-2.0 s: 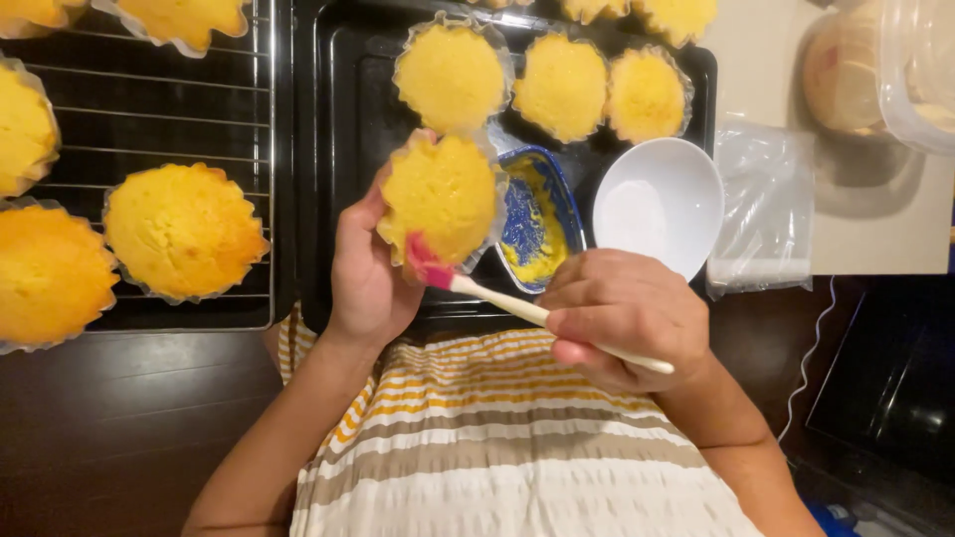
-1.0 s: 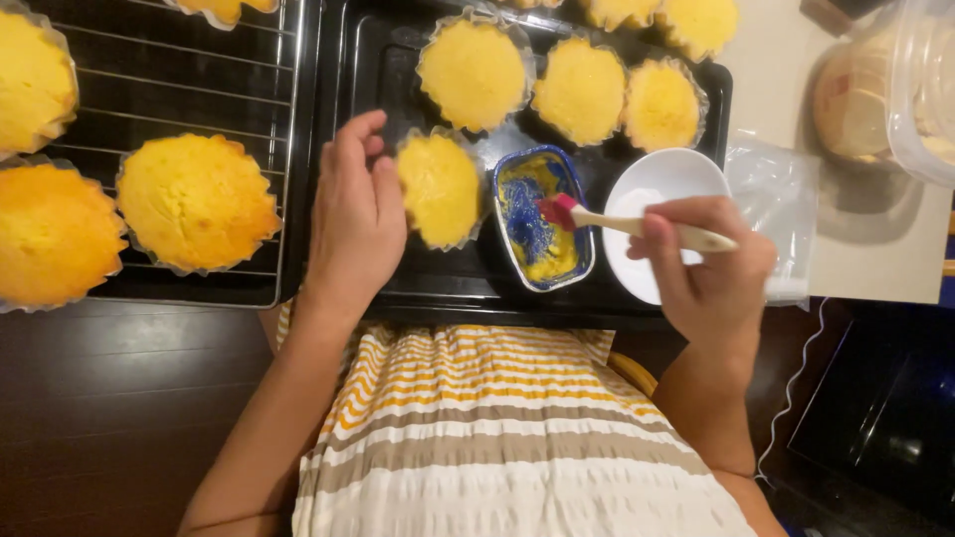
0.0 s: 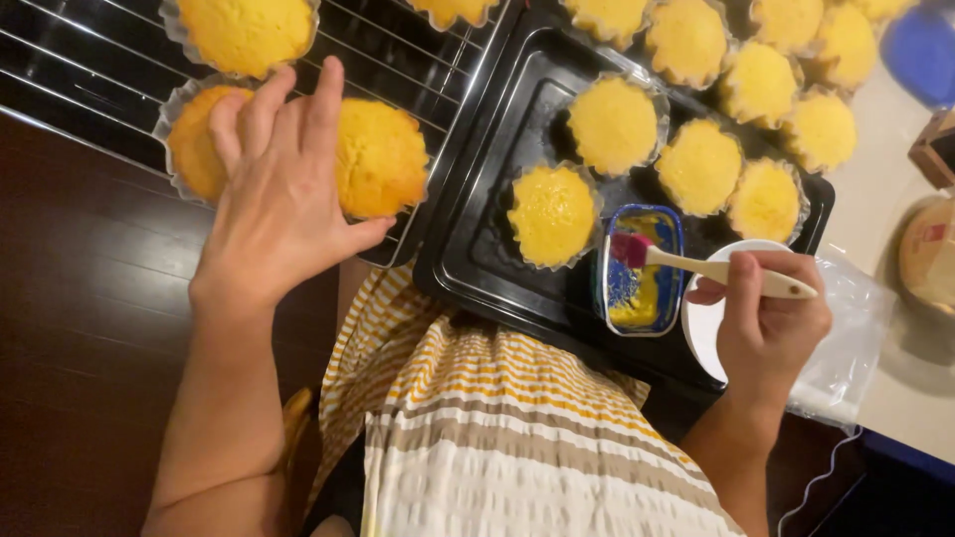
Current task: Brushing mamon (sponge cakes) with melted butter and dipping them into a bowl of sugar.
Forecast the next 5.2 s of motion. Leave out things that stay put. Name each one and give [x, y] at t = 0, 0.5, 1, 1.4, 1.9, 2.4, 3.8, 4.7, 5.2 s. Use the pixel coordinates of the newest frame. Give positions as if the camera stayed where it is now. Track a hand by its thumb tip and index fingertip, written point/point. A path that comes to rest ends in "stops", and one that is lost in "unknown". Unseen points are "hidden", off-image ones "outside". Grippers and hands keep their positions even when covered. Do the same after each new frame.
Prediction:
pastry brush with pink head and cream handle: [701, 268] [694, 292] [855, 355] [796, 266] [928, 313] [935, 339] [809, 333] [783, 322] [793, 302]
golden mamon cake with browned edge: [367, 158] [457, 161] [626, 274] [716, 304] [705, 295] [744, 299] [682, 229] [646, 215] [666, 228]
left hand: [388, 226]/[327, 64] [476, 226]/[423, 77] [585, 260]/[613, 191] [647, 255]/[690, 227] [650, 340]/[768, 241] [675, 339]/[796, 220] [641, 198]/[678, 162] [595, 176]/[651, 168] [627, 206]/[656, 169]
right hand: [733, 255]/[731, 259] [718, 276]/[716, 278] outside/[937, 367] [914, 360]/[877, 318] outside outside/[954, 380] [900, 393]/[900, 362] [917, 345]/[899, 333] [868, 347]/[860, 320]

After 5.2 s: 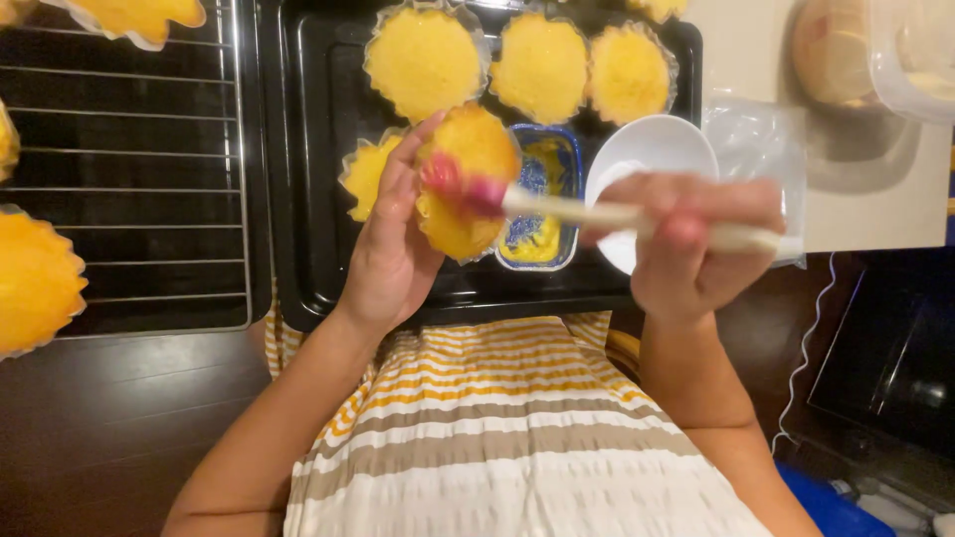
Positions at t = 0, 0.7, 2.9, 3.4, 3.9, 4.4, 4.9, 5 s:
pastry brush with pink head and cream handle: [594, 215] [616, 238] [574, 213] [589, 197] [763, 116] [682, 88] [632, 231] [616, 215]
golden mamon cake with browned edge: [466, 182] [434, 192] [289, 273] stops
yellow mamon cake in wide white liner: [6, 142] [6, 142] outside outside [449, 286] [517, 249] [413, 204] [418, 211]
left hand: [407, 180]/[441, 118] [367, 166]/[442, 131] [45, 172]/outside [39, 353]/outside [470, 323]/[468, 153] [516, 326]/[412, 122] [340, 201]/[424, 157] [352, 196]/[422, 122]
right hand: [672, 237]/[667, 205] [658, 249]/[655, 230] [595, 194]/[598, 193] [610, 171]/[616, 174] [850, 222]/[810, 181] [737, 215]/[712, 179] [778, 262]/[729, 219] [723, 286]/[685, 236]

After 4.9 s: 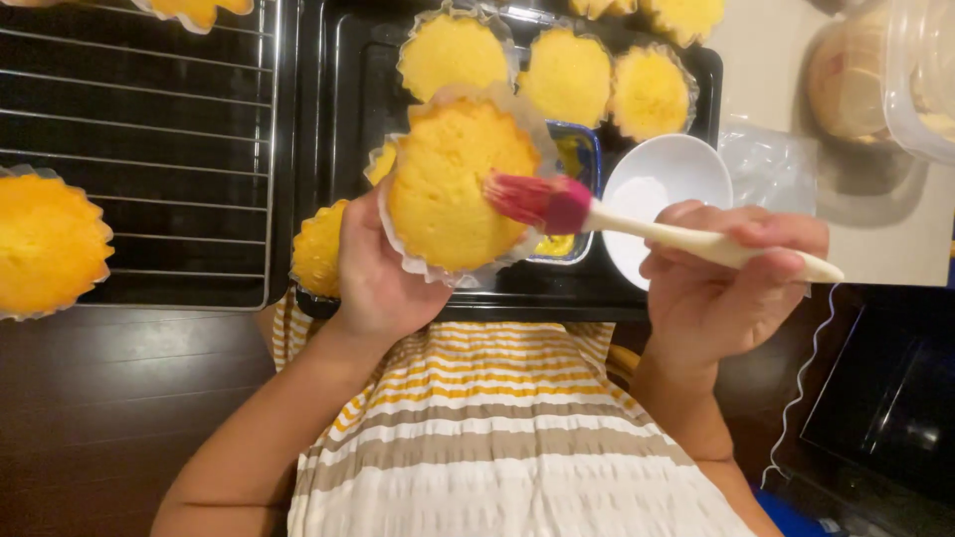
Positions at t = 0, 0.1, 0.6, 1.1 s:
pastry brush with pink head and cream handle: [657, 233] [647, 213] [540, 301] [613, 223]
yellow mamon cake in wide white liner: [464, 183] [467, 192] [446, 186] [448, 197]
left hand: [381, 182]/[464, 147] [393, 179]/[463, 114] [375, 166]/[450, 108] [370, 173]/[441, 131]
right hand: [797, 269]/[752, 227] [748, 284]/[711, 237] [605, 346]/[604, 304] [665, 294]/[655, 248]

